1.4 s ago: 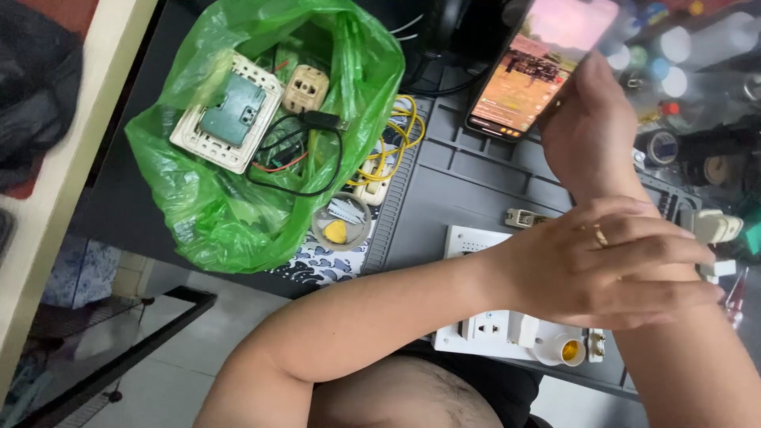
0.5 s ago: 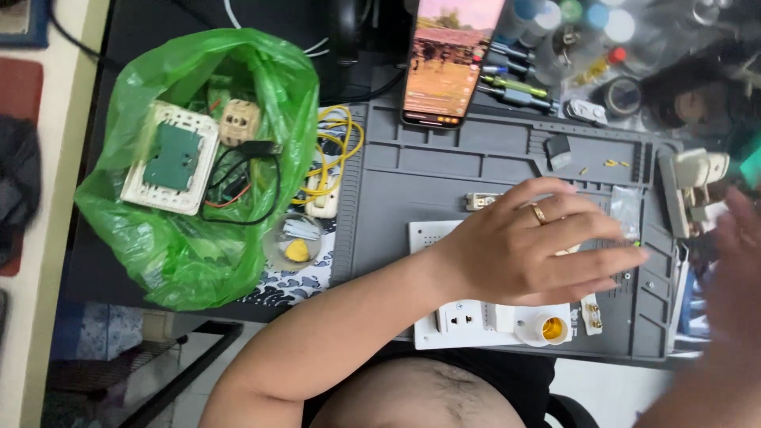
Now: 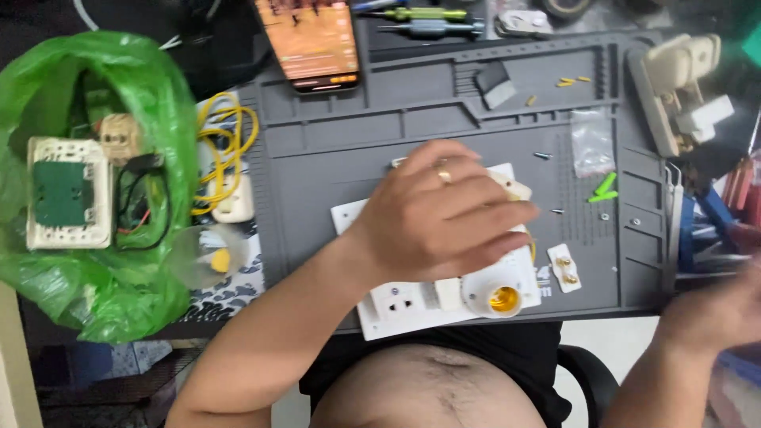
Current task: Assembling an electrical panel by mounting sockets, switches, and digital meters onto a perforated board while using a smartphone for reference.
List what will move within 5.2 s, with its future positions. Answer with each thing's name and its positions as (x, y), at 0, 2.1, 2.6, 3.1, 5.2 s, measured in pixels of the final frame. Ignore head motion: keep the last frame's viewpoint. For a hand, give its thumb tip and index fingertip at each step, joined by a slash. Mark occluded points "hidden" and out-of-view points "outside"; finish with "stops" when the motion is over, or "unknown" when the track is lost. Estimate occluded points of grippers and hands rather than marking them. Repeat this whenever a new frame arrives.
red-handled screwdriver: (747, 196) hidden (745, 168) (759, 177) hidden
left hand: (528, 232)/(531, 216) (353, 25)/outside (322, 27)/outside (313, 33)/outside (418, 304)/(389, 213)

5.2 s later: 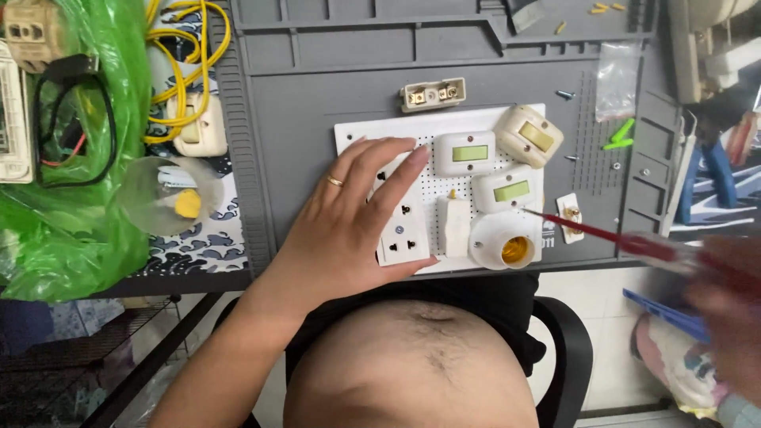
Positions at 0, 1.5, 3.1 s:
left hand: (433, 263)/(421, 158) (440, 267)/(418, 158) (529, 285)/(588, 175)

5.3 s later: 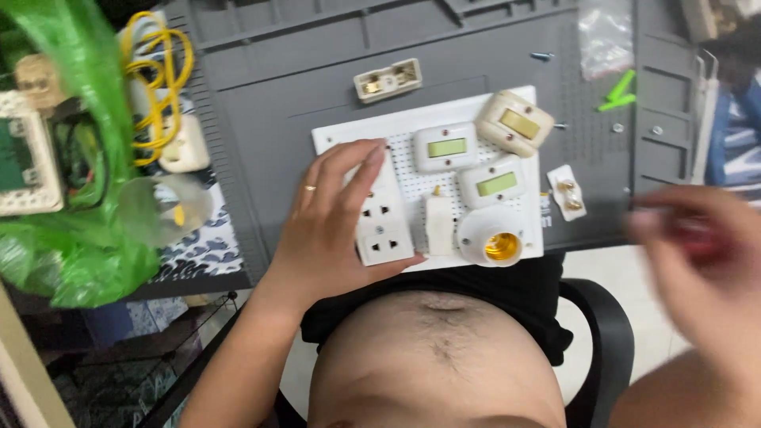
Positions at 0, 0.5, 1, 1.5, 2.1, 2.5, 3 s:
red-handled screwdriver: hidden (695, 154) outside hidden hidden hidden outside
white fuse cover: (439, 225) (439, 225) (439, 225) (440, 228) (436, 242) (542, 232) (660, 196)
left hand: (425, 262)/(382, 160) (427, 258)/(403, 163) stops

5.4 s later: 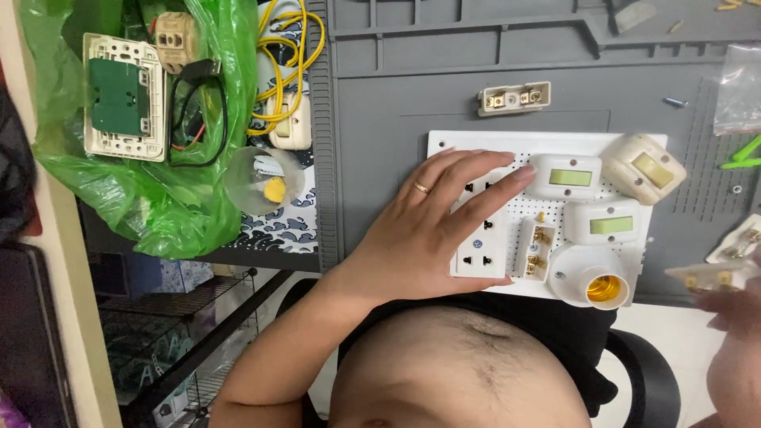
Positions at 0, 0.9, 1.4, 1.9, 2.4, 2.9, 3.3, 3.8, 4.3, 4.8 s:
white fuse cover: hidden (575, 267) (555, 258) (549, 260) (539, 264) (542, 267) (540, 264) stops

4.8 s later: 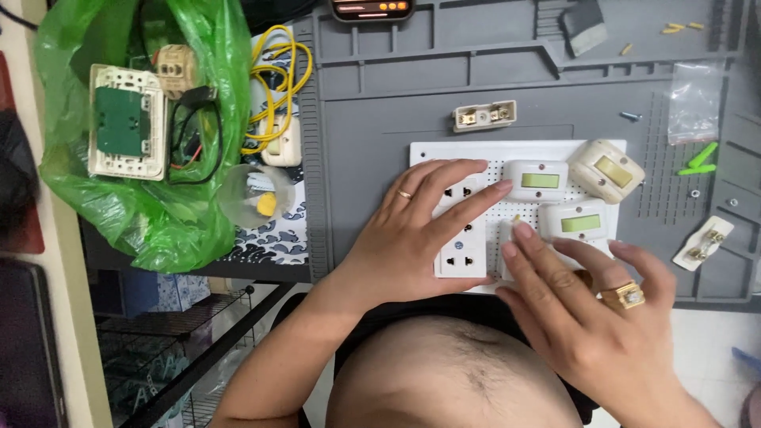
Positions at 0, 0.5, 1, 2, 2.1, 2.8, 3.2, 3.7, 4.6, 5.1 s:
right hand: (499, 278)/(509, 243) (484, 287)/(505, 242) (506, 271)/(521, 232) (502, 274)/(511, 221) (507, 271)/(516, 223) (497, 270)/(513, 220) (502, 277)/(509, 223) (501, 274)/(515, 227) (487, 278)/(507, 235) (483, 291)/(511, 245)

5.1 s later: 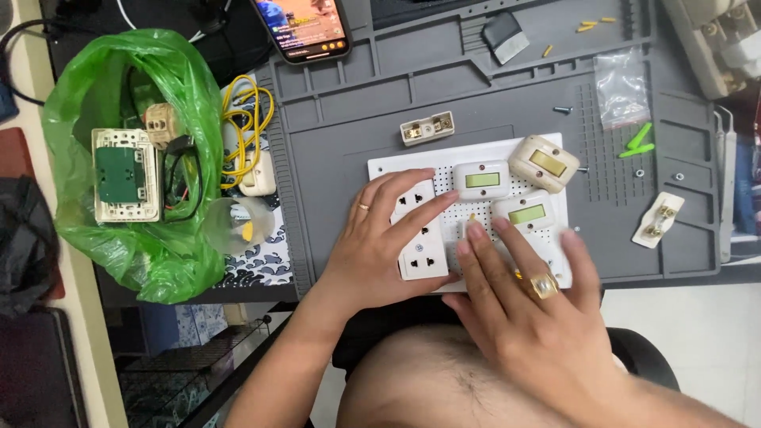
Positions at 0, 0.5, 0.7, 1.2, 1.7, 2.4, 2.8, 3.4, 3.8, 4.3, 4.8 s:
white perforated board with sockets and switches: (468, 216) (468, 216) (468, 216) (468, 216) (468, 216) (468, 216) (468, 216) (410, 202) (471, 225) (483, 249) (487, 240)
white fuse cover: (470, 244) (471, 244) (473, 245) (475, 249) (475, 249) (475, 249) (475, 249) (455, 259) (442, 266) (465, 285) (482, 275)
left hand: (456, 273)/(453, 197) (454, 274)/(452, 197) (454, 271)/(451, 197) (450, 270)/(452, 197) (459, 285)/(450, 197) (450, 273)/(445, 202) (455, 282)/(442, 214) (375, 244)/(311, 188) (445, 297)/(398, 195) (454, 311)/(420, 248) (470, 298)/(459, 220)
right hand: (444, 290)/(461, 244) (445, 305)/(463, 254) (439, 313)/(462, 251) (430, 288)/(454, 247) (417, 277)/(459, 241) (442, 270)/(487, 224) (685, 219)/(681, 181) (612, 272)/(626, 223) (590, 268)/(580, 253) (570, 273)/(583, 228) (584, 258)/(600, 198)

